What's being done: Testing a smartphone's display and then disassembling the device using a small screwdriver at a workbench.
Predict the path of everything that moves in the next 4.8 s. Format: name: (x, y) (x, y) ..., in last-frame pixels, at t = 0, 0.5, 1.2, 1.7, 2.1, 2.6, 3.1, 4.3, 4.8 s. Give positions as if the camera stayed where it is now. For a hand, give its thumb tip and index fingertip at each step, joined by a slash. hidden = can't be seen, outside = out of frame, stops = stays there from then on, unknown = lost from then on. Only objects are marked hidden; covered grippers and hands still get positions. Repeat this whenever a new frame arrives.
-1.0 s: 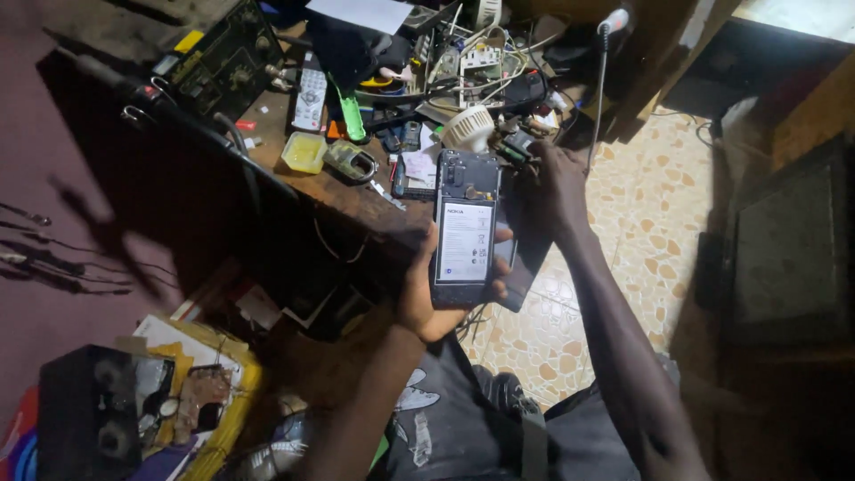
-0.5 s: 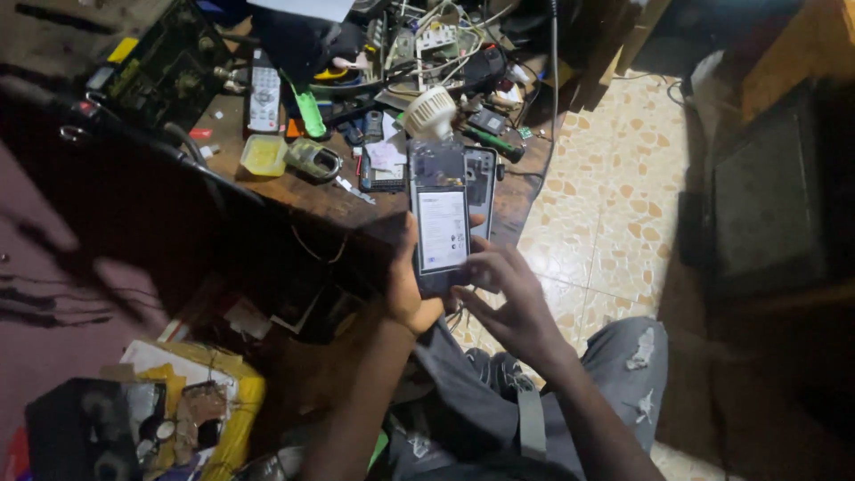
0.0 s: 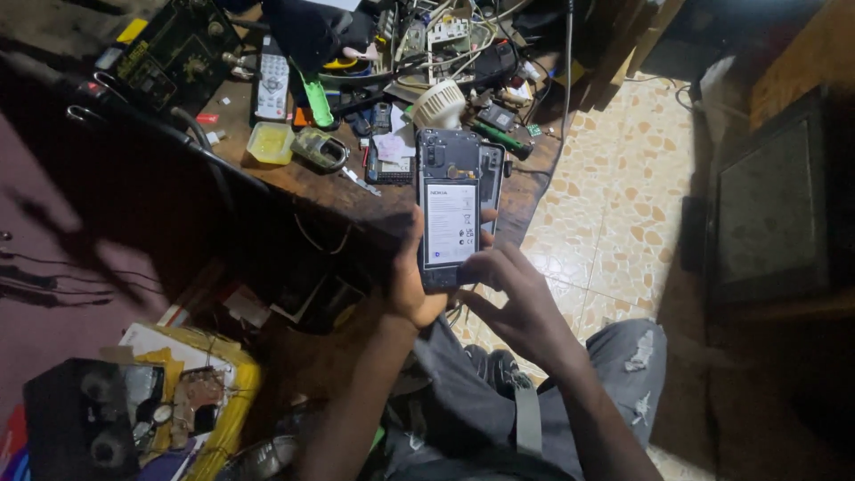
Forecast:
opened Nokia smartphone: (449, 211) (454, 212) (446, 212) (443, 216) (425, 220) (388, 237) (371, 248) (394, 248) (394, 241)
small black plastic phone speaker cover: (446, 279) (446, 280) (448, 291) (448, 297) (454, 312) (460, 317) (466, 317) (479, 310) (475, 317)
left hand: (415, 210)/(475, 198) (420, 211)/(473, 200) (409, 210)/(462, 192) (406, 214)/(469, 197) (413, 261)/(471, 203) (366, 295)/(448, 215) (343, 304)/(431, 219) (380, 304)/(455, 225) (366, 285)/(448, 217)
right hand: (459, 297)/(458, 270) (460, 292)/(461, 267) (467, 294)/(464, 283) (466, 302)/(458, 294) (482, 312)/(478, 307) (465, 325)/(484, 281) (455, 338)/(466, 271) (448, 328)/(481, 265) (466, 331)/(478, 261)

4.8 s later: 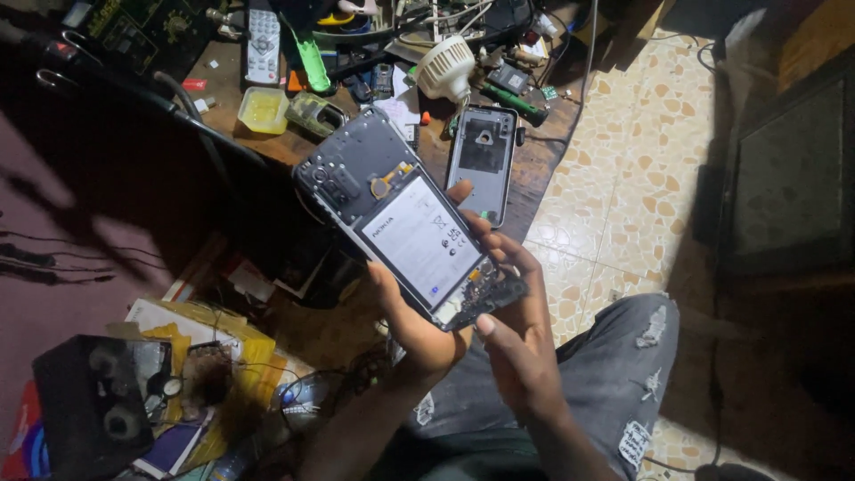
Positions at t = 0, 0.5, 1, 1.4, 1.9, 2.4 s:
opened Nokia smartphone: (399, 219) (398, 220) (406, 218) (397, 229) (395, 243) (407, 238)
small black plastic phone speaker cover: (489, 302) (486, 304) (489, 308) (487, 317) (489, 326) (495, 321)
left hand: (370, 268)/(458, 191) (365, 254)/(461, 193) (375, 256)/(474, 196) (372, 290)/(473, 207) (365, 303)/(471, 211) (373, 279)/(473, 209)
right hand: (480, 319)/(492, 239) (492, 318)/(497, 248) (496, 319)/(502, 253) (493, 329)/(496, 261) (497, 342)/(503, 263) (504, 336)/(507, 263)

